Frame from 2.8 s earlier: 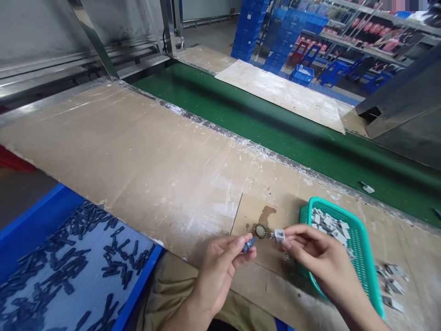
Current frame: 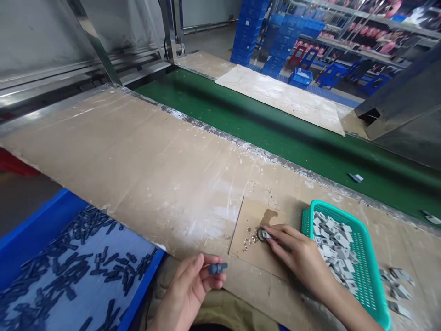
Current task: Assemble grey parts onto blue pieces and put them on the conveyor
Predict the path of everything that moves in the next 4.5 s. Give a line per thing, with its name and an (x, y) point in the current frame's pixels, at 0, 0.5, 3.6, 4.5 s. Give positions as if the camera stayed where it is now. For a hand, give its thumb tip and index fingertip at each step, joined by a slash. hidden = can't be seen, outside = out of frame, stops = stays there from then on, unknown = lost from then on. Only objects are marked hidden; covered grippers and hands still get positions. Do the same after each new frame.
small grey plastic part: (265, 234) (281, 249) outside outside
dark blue plastic piece: (218, 268) (252, 250) outside outside
small grey plastic part: hidden hidden (300, 235) (268, 237)
dark blue plastic piece: hidden hidden (197, 266) (243, 256)
left hand: (211, 258)/(216, 258) (260, 258)/(251, 231) (204, 262)/(207, 256) (246, 258)/(246, 252)
right hand: (273, 239)/(262, 230) (283, 256)/(276, 242) (292, 239)/(286, 227) (277, 244)/(274, 235)

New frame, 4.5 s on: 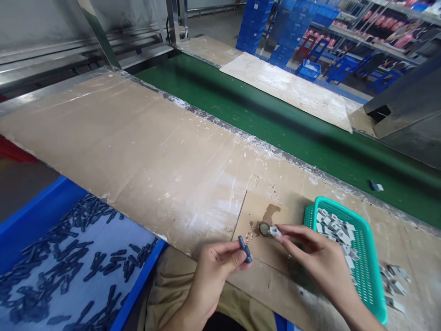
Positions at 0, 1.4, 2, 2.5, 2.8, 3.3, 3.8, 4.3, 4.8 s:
small grey plastic part: (275, 232) (381, 153) stops
dark blue plastic piece: (245, 249) (372, 157) stops
small grey plastic part: hidden hidden (322, 228) (339, 236) (298, 228) (274, 227) (268, 229) (282, 238) (269, 229)
dark blue plastic piece: hidden hidden hidden hidden hidden (221, 267) (231, 265) (259, 246) (235, 238)
right hand: (280, 238)/(277, 230) (346, 169)/(345, 166) (325, 231)/(317, 227) (344, 232)/(332, 230) (295, 231)/(293, 223) (277, 231)/(270, 216) (273, 233)/(272, 213) (286, 243)/(290, 222) (273, 233)/(277, 221)

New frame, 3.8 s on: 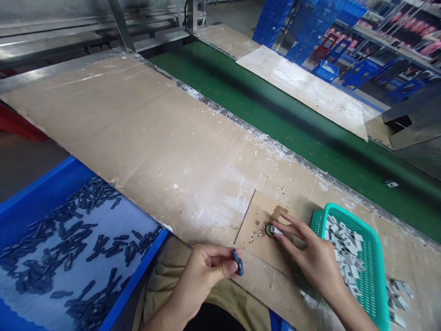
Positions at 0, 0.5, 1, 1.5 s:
small grey plastic part: (275, 230) (292, 240) (276, 230) (285, 239)
dark blue plastic piece: (238, 262) (269, 246) (244, 236) (260, 244)
left hand: (242, 262)/(241, 255) (271, 245)/(268, 238) (247, 237)/(245, 230) (265, 243)/(260, 242)
right hand: (281, 234)/(281, 214) (296, 246)/(301, 225) (280, 234)/(285, 222) (290, 246)/(297, 230)

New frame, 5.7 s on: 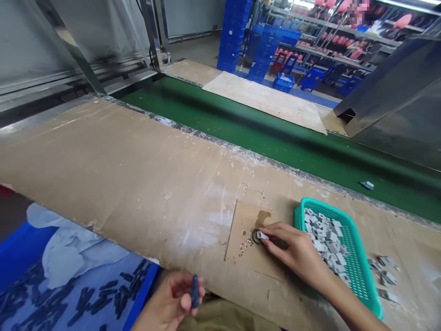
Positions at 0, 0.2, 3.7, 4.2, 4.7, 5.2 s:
small grey plastic part: (262, 235) (259, 236) (376, 186) stops
dark blue plastic piece: hidden (209, 288) (370, 184) stops
small grey plastic part: hidden hidden (288, 229) (272, 233) (269, 235) (277, 236)
dark blue plastic piece: hidden hidden (203, 272) (240, 253) (248, 258) (258, 250)
right hand: (267, 238)/(257, 232) (266, 239)/(256, 233) (301, 239)/(297, 229) (275, 239)/(271, 240) (269, 241)/(262, 234) (272, 246)/(274, 235)

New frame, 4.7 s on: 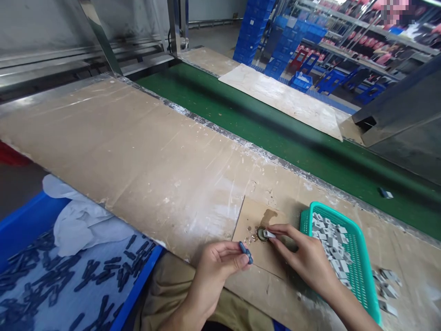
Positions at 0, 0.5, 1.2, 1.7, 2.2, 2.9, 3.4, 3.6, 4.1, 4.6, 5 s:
small grey plastic part: (269, 234) (277, 236) (280, 207) hidden hidden hidden hidden (385, 201) stops
dark blue plastic piece: (246, 253) (256, 247) (273, 203) hidden hidden hidden hidden (380, 197) stops
small grey plastic part: hidden hidden hidden hidden hidden hidden hidden hidden (317, 244) (323, 246) (355, 257)
crumpled white liner sheet: (83, 223) (83, 223) (83, 223) (83, 223) (69, 235) (54, 258) stops
left hand: (251, 257)/(247, 251) (260, 250)/(251, 246) (269, 243)/(257, 221) (110, 236)/(68, 233) (76, 262)/(58, 254) (155, 213)/(148, 203) unknown
right hand: (275, 239)/(268, 231) (280, 243)/(282, 233) (290, 207)/(294, 200) unknown

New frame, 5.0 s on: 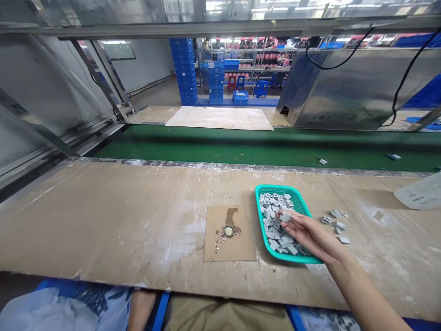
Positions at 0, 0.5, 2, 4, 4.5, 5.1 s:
small grey plastic part: (285, 217) (281, 220) (226, 231) (258, 159) stops
dark blue plastic piece: hidden hidden (184, 272) (254, 160) stops
small grey plastic part: hidden hidden hidden (261, 199) (227, 212) (185, 189)
left hand: (155, 286)/(157, 289) (155, 285)/(158, 287) (178, 273)/(184, 266) unknown
right hand: (290, 217)/(281, 213) (282, 221)/(280, 214) (228, 236)/(230, 230) (261, 202)/(258, 199) (236, 222)/(230, 218) (195, 193)/(193, 188)

